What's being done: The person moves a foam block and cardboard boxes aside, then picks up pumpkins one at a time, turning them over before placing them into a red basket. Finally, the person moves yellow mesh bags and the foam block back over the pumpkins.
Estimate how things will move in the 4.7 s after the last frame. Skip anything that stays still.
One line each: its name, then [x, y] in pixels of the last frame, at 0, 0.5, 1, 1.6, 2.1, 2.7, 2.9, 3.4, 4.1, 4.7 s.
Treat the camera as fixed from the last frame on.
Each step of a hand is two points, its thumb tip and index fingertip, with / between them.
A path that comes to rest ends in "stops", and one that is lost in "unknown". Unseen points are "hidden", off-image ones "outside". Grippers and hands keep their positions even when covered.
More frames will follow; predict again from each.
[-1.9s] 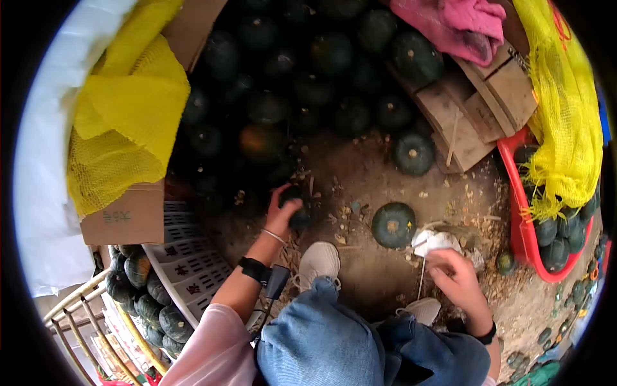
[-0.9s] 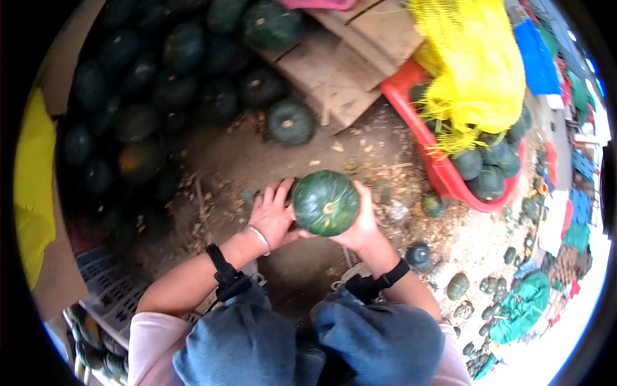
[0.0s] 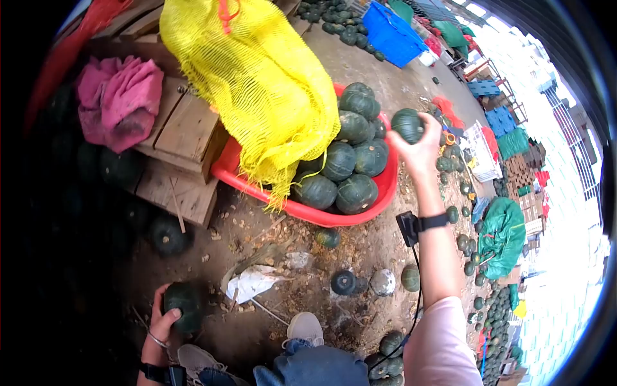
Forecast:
small dark green pumpkin: [407, 125] [388, 132] [391, 134] [392, 130] [371, 127] [369, 132] stops
green striped pumpkin: [181, 307] [191, 306] [185, 309] [189, 311] [182, 305] [187, 304] [197, 310] [204, 296] hidden hidden
green striped pumpkin: [170, 234] [170, 234] [170, 234] [170, 234] [170, 234] [170, 234] [170, 234] [170, 234] [175, 242] [167, 295]
left hand: [179, 313]/[173, 286] [186, 308]/[184, 286] [185, 306]/[180, 286] [179, 309]/[178, 286] [146, 286]/[178, 277] [148, 291]/[181, 284] [153, 293]/[187, 287] [187, 312]/[184, 283] [173, 246]/[156, 236] [137, 279]/[165, 272]
right hand: [395, 135]/[416, 116] [399, 122]/[392, 128] [388, 145]/[407, 123] [387, 129]/[404, 111] [373, 140]/[374, 123] [183, 279]/[177, 273] [190, 285]/[179, 277] [200, 298]/[203, 273] [245, 258]/[234, 238] [182, 314]/[178, 270]

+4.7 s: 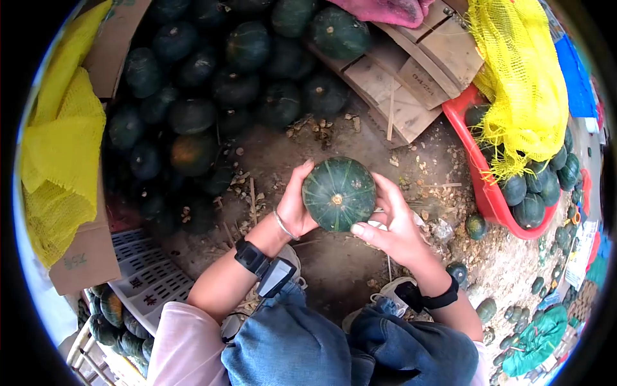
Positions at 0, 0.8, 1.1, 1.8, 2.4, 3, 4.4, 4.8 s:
green striped pumpkin: [338, 194] [433, 306] hidden hidden hidden hidden hidden hidden
green striped pumpkin: [192, 115] [192, 115] [192, 115] [247, 158] [383, 248] hidden hidden hidden
green pumpkin with orange patch: [194, 153] [194, 153] [194, 153] [194, 153] [194, 153] [238, 176] [305, 214] hidden
left hand: [308, 157]/[348, 168] [269, 107]/[262, 113] [265, 126]/[247, 113] [217, 146]/[238, 140] [240, 173]/[220, 144] [205, 163]/[238, 155] [277, 196]/[294, 181] [232, 183]/[205, 156]
right hand: [357, 226]/[373, 176] [437, 313]/[438, 297] [432, 319]/[437, 305] [388, 232]/[385, 202] [386, 262]/[388, 215] [370, 200]/[364, 171] [308, 230]/[312, 187] unknown

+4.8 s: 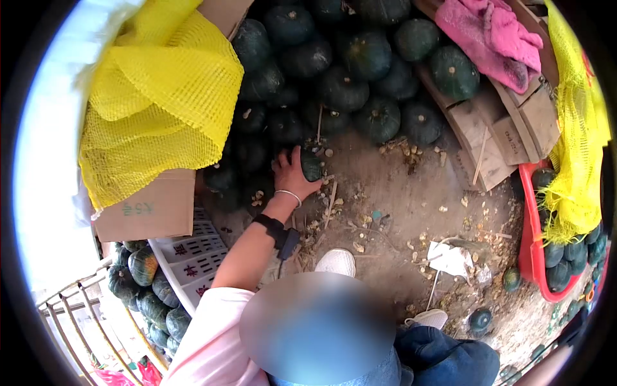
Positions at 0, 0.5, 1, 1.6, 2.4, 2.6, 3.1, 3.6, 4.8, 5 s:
green striped pumpkin: [307, 166] [394, 220] hidden hidden hidden hidden hidden hidden hidden hidden
green striped pumpkin: [255, 193] [255, 193] [272, 190] [382, 230] [512, 265] hidden hidden hidden hidden hidden
dark green pumpkin: hidden [222, 178] [222, 178] [222, 178] [222, 178] [232, 192] [392, 264] hidden hidden hidden
green pumpkin with yellow spot: hidden hidden [254, 157] [254, 157] [254, 157] [254, 157] hidden hidden [370, 229] [477, 258]
left hand: [316, 182]/[295, 147] [372, 196]/[396, 193] [287, 205]/[263, 178] [343, 205]/[376, 202] [281, 190]/[267, 163] [241, 180]/[221, 154] [338, 201]/[332, 182] [287, 161]/[278, 156] [336, 206]/[351, 189] [249, 169]/[234, 154]

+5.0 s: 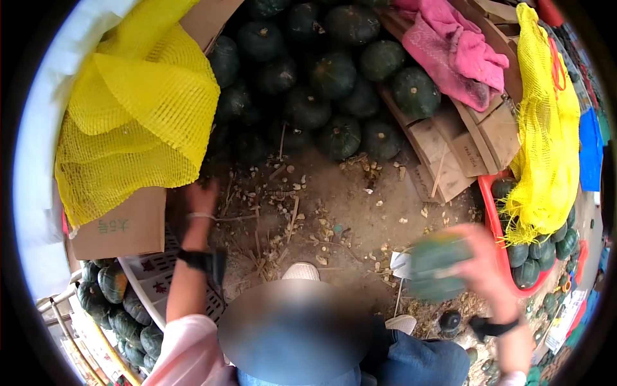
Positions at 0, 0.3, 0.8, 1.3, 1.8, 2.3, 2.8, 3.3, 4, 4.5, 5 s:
dark green pumpkin: hidden hidden [308, 209] [407, 277] hidden hidden hidden hidden hidden hidden hidden
dark green pumpkin: [308, 107] [308, 107] [308, 107] [308, 107] [337, 105] [424, 281] hidden hidden hidden hidden hidden
green striped pumpkin: hidden hidden hidden hidden hidden [314, 105] [318, 108] [390, 237] [391, 264] [386, 265] [408, 259]
dark green pumpkin: hidden hidden hidden hidden hidden hidden hidden hidden [341, 145] [341, 139] [355, 193]
left hand: [213, 184]/[199, 169] [192, 180]/[179, 170] [281, 191]/[308, 187] [356, 176]/[348, 148] [337, 93]/[338, 73] [342, 171]/[345, 144] [328, 127]/[320, 94] [369, 194]/[387, 201] [375, 291]/[391, 222] [343, 161]/[350, 117] [324, 170]/[354, 172]

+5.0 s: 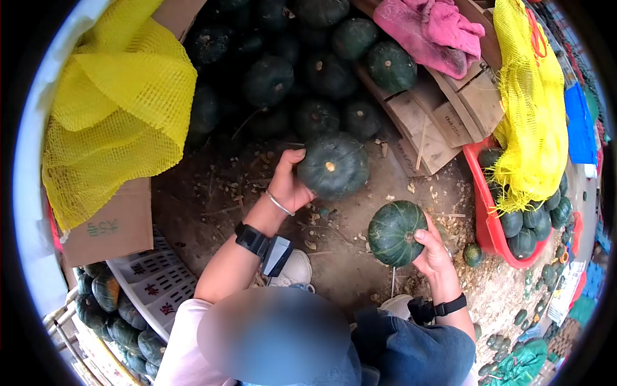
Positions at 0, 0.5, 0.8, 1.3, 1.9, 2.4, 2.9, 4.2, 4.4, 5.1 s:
green striped pumpkin: [397, 233] [455, 254] [458, 250] [465, 355] hidden hidden hidden hidden hidden hidden
dark green pumpkin: [333, 166] [330, 198] [343, 212] [349, 218] [407, 227] [343, 235] [383, 240] hidden hidden hidden
green pumpkin with yellow-orange patch: [337, 264] [337, 264] [337, 264] [337, 264] [337, 264] [367, 263] [387, 230] hidden hidden hidden
left hand: [301, 148]/[332, 148] [289, 171]/[315, 174] [301, 184]/[318, 186] [332, 196]/[337, 191] [385, 209]/[384, 194] [309, 194]/[338, 212] [362, 213]/[366, 220] unknown
right hand: [416, 232]/[406, 208] [480, 237]/[442, 221] [483, 240]/[440, 217] [468, 356]/[466, 346] [426, 316]/[438, 297] [417, 252]/[397, 245] [433, 217]/[402, 209] unknown

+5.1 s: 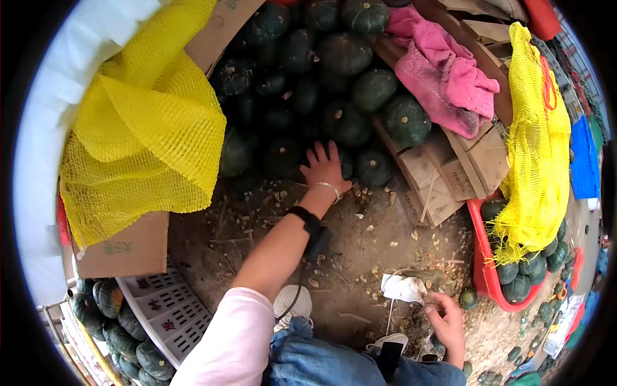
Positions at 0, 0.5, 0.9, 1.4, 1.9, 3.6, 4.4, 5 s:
glossy ribbed green pumpkin: [337, 162] [352, 227] [371, 261] [390, 276] hidden hidden hidden hidden
dark green pumpkin: [281, 156] [281, 156] [281, 156] [281, 156] [295, 152] [428, 315] hidden hidden
mottled green pumpkin: [346, 122] [346, 122] [346, 122] [346, 122] [346, 122] [348, 128] [318, 181] [366, 235]
left hand: [347, 184]/[329, 142] [342, 218]/[352, 208] [338, 225]/[382, 235] [312, 227]/[306, 210] [298, 175]/[284, 133] [358, 155]/[347, 135] [345, 184]/[361, 187] [382, 225]/[412, 240]
right hand: [427, 311]/[432, 297] [413, 303]/[419, 284] [381, 300]/[396, 262] [415, 280]/[396, 261] unknown

